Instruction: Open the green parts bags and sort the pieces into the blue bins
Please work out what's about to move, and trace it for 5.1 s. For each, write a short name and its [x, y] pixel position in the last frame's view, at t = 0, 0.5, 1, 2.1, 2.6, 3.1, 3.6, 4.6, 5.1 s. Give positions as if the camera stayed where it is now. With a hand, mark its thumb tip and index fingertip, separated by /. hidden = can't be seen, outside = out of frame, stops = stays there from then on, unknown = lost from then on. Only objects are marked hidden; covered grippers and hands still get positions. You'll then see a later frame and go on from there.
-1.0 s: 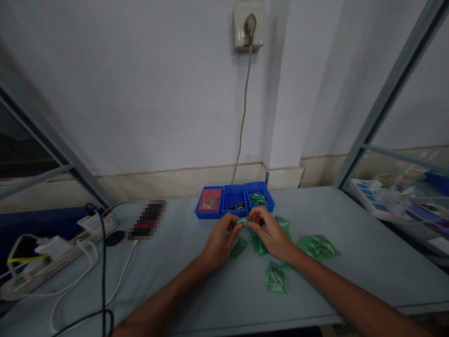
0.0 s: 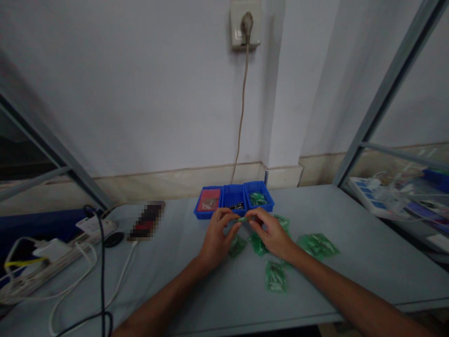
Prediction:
left hand: [238, 223]/[241, 219] [240, 224]/[242, 228] [237, 229]/[244, 213] [241, 228]/[243, 222] [233, 222]/[238, 215] [235, 219]/[237, 223] [234, 219]/[238, 230] [239, 222]/[239, 228] [241, 223]/[239, 223]
right hand: [251, 222]/[245, 218] [249, 221]/[248, 212] [251, 219]/[249, 214] [250, 218]/[248, 222] [250, 217]/[252, 223] [248, 221]/[250, 225] [248, 222]/[249, 225] [248, 232]/[243, 220] [250, 228]/[245, 220]

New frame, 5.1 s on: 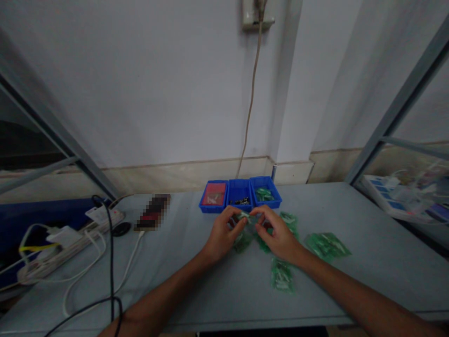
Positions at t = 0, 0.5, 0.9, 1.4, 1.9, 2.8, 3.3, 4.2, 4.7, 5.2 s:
left hand: [247, 219]/[245, 219] [247, 218]/[245, 225] [245, 217]/[243, 226] [247, 219]/[246, 220] [246, 218]/[245, 225] [246, 217]/[242, 226] [250, 220]/[247, 225] [248, 221]/[247, 224] [245, 217]/[246, 223] [237, 215]/[242, 204]
right hand: [256, 224]/[251, 216] [253, 223]/[250, 219] [252, 223]/[250, 220] [254, 220]/[251, 219] [252, 221]/[254, 225] [253, 220]/[258, 227] [252, 221]/[256, 226] [253, 220]/[258, 227] [253, 220]/[256, 224] [257, 214]/[258, 207]

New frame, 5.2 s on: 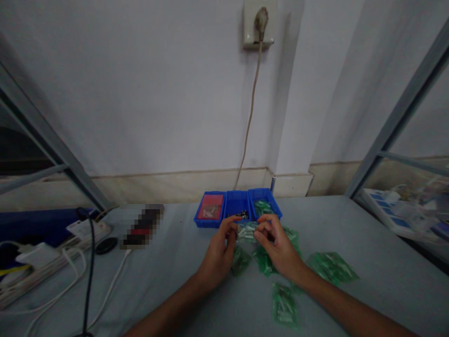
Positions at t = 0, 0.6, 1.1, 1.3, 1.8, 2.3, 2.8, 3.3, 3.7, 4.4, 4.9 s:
small green parts bag: [246, 231] [245, 232] [246, 232] [246, 232] [248, 239] [267, 208] [262, 210] stops
small green parts bag: [240, 261] [240, 261] [240, 261] [240, 261] [240, 261] [240, 261] [240, 261] [240, 261] [240, 261] [241, 247] [244, 247]
left hand: [235, 231]/[240, 220] [240, 233]/[236, 221] [242, 232]/[241, 243] [243, 234]/[242, 242] [239, 231]/[245, 233] [246, 245]/[244, 246] [249, 252]/[245, 245] [248, 252]/[244, 245] [252, 257]/[245, 245] [245, 250]/[246, 243] [238, 232]/[243, 230]
right hand: [257, 231]/[258, 223] [255, 233]/[255, 229] [255, 234]/[253, 234] [256, 232]/[254, 229] [252, 238]/[250, 236] [273, 214]/[276, 215] [270, 214]/[266, 213] [271, 214]/[264, 213] [271, 214]/[265, 212] [263, 215]/[264, 204] [248, 256]/[244, 247]

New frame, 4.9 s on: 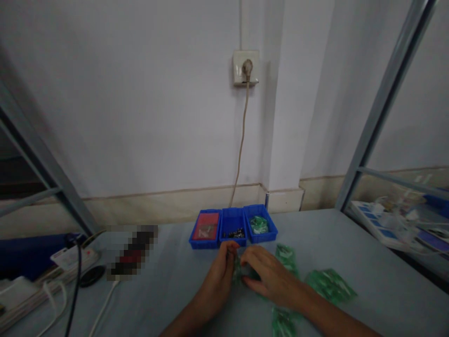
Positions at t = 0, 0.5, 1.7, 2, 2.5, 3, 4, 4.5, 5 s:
small green parts bag: [239, 268] [242, 264] [250, 268] [249, 270] [252, 272] [250, 270] [247, 270] [248, 273] [246, 267]
left hand: [235, 253]/[240, 251] [235, 252]/[241, 250] [245, 260]/[244, 261] [245, 262]/[243, 261] [246, 265]/[246, 263] [244, 263]/[244, 261] [242, 260]/[237, 268] [241, 258]/[238, 266] [241, 259]/[240, 246]
right hand: [246, 279]/[241, 270] [249, 255]/[251, 261] [248, 262]/[252, 267] [250, 263]/[255, 270] [255, 269]/[256, 268] [251, 265]/[256, 267] [250, 258]/[250, 261] [250, 263]/[250, 256] [252, 256]/[249, 251]

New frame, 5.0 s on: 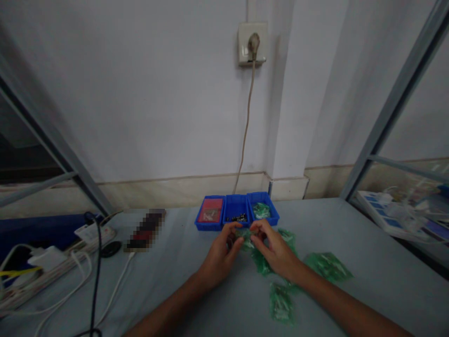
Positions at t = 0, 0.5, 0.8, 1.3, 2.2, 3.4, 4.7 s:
left hand: [242, 239]/[242, 228] [239, 245]/[247, 229] [243, 242]/[246, 233] [239, 233]/[240, 249] [240, 234]/[243, 243] [237, 238]/[242, 224] [236, 233]/[243, 230]
right hand: [253, 236]/[251, 233] [255, 233]/[252, 228] [256, 232]/[252, 236] [250, 242]/[246, 231] [255, 233]/[252, 238] [261, 233]/[252, 231] [255, 239]/[248, 231]

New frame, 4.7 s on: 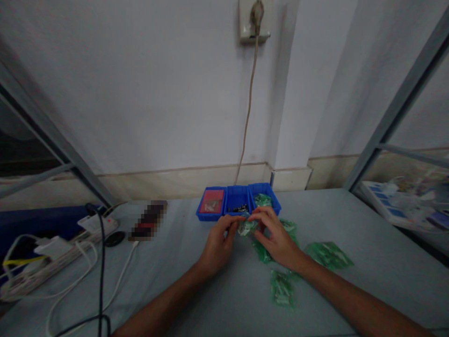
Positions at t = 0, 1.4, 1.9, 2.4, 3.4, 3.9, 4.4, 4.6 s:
left hand: [237, 223]/[244, 221] [238, 224]/[241, 218] [233, 225]/[243, 215] [243, 228]/[242, 227] [244, 229]/[245, 222] [238, 228]/[248, 222] [244, 235]/[250, 219] [241, 225]/[244, 230]
right hand: [256, 229]/[249, 221] [255, 225]/[251, 225] [255, 228]/[253, 224] [254, 223]/[255, 218] [257, 219]/[253, 222] [253, 228]/[251, 224] [254, 223]/[262, 234] [258, 220]/[254, 228]

